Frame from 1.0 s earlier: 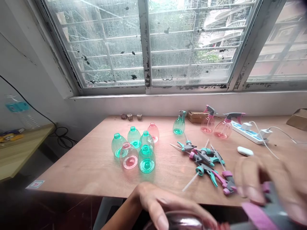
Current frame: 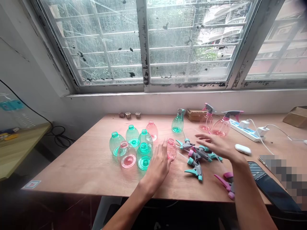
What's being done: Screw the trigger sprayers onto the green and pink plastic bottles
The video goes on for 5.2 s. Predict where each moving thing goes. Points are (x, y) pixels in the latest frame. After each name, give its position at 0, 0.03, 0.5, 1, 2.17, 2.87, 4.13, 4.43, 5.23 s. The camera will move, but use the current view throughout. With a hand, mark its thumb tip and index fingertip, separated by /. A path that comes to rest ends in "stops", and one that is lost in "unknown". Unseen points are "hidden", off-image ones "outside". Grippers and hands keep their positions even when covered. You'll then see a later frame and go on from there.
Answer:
green plastic bottle: (177, 124) (177, 124) (177, 124) (177, 124) (181, 172) (177, 210) (177, 196) (168, 168) (162, 168)
pink plastic bottle: (169, 150) (170, 150) (155, 145) stops
teal and grey trigger sprayer: (181, 112) (181, 112) (181, 112) (179, 111) hidden (206, 183) (254, 156) (220, 130) hidden
left hand: (170, 157)/(169, 137) (169, 157)/(169, 136) (169, 164)/(185, 152) (178, 167)/(178, 155) (191, 192)/(189, 159) outside/(198, 200) (181, 216)/(187, 174) (171, 176)/(171, 149) (156, 174)/(170, 151)
right hand: (196, 141)/(192, 138) (193, 144)/(189, 141) (187, 166)/(181, 151) (175, 110)/(179, 111) unknown

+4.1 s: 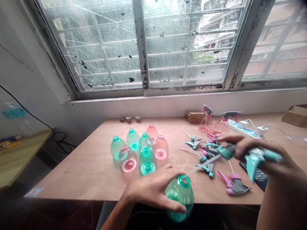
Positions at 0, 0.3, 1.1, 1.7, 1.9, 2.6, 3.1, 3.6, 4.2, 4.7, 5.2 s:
green plastic bottle: (179, 199) (170, 171) (163, 170) stops
teal and grey trigger sprayer: (249, 155) (219, 132) hidden hidden hidden hidden hidden hidden hidden hidden hidden
left hand: (184, 219)/(188, 176) (173, 179)/(173, 151) (158, 177)/(171, 154) (153, 174)/(146, 182) (152, 175)/(145, 182) (160, 195)/(150, 198) (184, 208)/(170, 215) (175, 194)/(167, 205) (160, 183)/(152, 197) (151, 175)/(141, 192) (150, 176)/(140, 192)
right hand: (243, 154)/(234, 156) (214, 134)/(211, 133) (179, 174)/(174, 143) (168, 183)/(163, 141) (174, 175)/(168, 141) (154, 128)/(150, 129) (151, 131)/(148, 129) (150, 131)/(148, 129) (152, 130)/(149, 130) (152, 130)/(149, 130) (156, 128)/(155, 125)

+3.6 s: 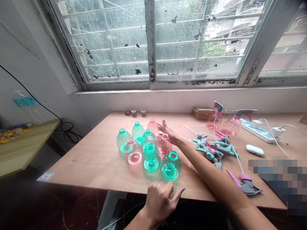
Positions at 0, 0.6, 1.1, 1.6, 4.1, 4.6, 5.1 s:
pink plastic bottle: (231, 127) (231, 127) (231, 127) (231, 127) hidden (221, 203) (170, 124)
pink and grey trigger sprayer: (245, 113) (245, 113) (245, 113) (245, 113) hidden hidden outside
left hand: (181, 188)/(172, 198) (166, 177)/(157, 190) (157, 169)/(146, 184) (156, 169)/(146, 184) unknown
right hand: (157, 125)/(154, 123) (158, 124)/(155, 124) (158, 124)/(154, 124) (162, 122)/(161, 120) unknown

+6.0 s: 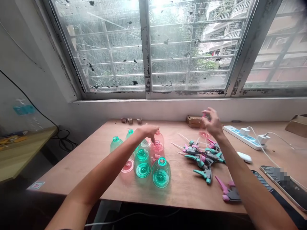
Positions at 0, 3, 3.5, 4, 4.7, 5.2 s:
pink plastic bottle: (205, 130) (155, 127) stops
pink and grey trigger sprayer: (207, 116) (286, 140) (236, 143) (211, 144) stops
left hand: (159, 137)/(159, 132) (157, 126)/(156, 123) (161, 124)/(160, 120) outside/(281, 229) (148, 186)/(140, 202) (149, 186)/(138, 195)
right hand: (202, 119)/(201, 114) (263, 127)/(250, 131) unknown

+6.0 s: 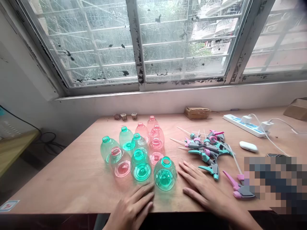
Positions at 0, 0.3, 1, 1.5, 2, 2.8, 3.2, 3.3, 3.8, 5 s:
green plastic bottle: (165, 174) (165, 174) (165, 174) (172, 173) (175, 182) (179, 185) (177, 184) (180, 186) (183, 186) (183, 192)
teal and grey trigger sprayer: (213, 169) (213, 169) (213, 169) (213, 169) (213, 169) (220, 166) (252, 181) (258, 190) (222, 170) (213, 174)
left hand: (150, 202)/(157, 194) (151, 202)/(157, 196) (173, 200)/(158, 172) (175, 190)/(164, 164) (179, 204)/(170, 165) (178, 205)/(171, 171) (177, 201)/(166, 167) (178, 204)/(169, 167) (181, 206)/(171, 168) (181, 215)/(165, 170)
right hand: (183, 190)/(177, 170) (184, 191)/(177, 171) (184, 192)/(177, 172) (186, 192)/(179, 170) (189, 180)/(179, 169) (216, 169)/(208, 161) (254, 174)/(253, 170) (256, 182)/(255, 178) (220, 158)/(219, 160) (209, 174)/(206, 166)

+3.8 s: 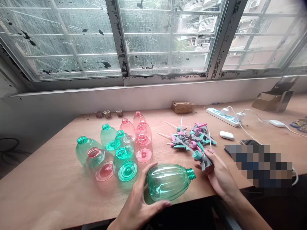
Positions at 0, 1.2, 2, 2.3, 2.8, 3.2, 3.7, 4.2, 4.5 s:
green plastic bottle: (169, 182) (170, 189) (165, 186) (166, 185) (167, 183) stops
teal and grey trigger sprayer: (205, 161) (197, 165) (196, 169) (199, 169) (202, 169) stops
left hand: (168, 203)/(157, 166) (168, 213)/(151, 168) (161, 211)/(147, 163) (163, 219)/(142, 160) (165, 222)/(146, 162) (159, 205)/(147, 162) (160, 206)/(146, 162) (160, 205)/(146, 162) (160, 202)/(146, 162)
right hand: (204, 149)/(203, 151) (194, 167)/(192, 159) (189, 183)/(183, 174) (187, 183)/(184, 175) (187, 179)/(187, 175) (189, 177)/(188, 173) (186, 179)/(186, 174) (186, 179)/(185, 173) (188, 177)/(187, 173)

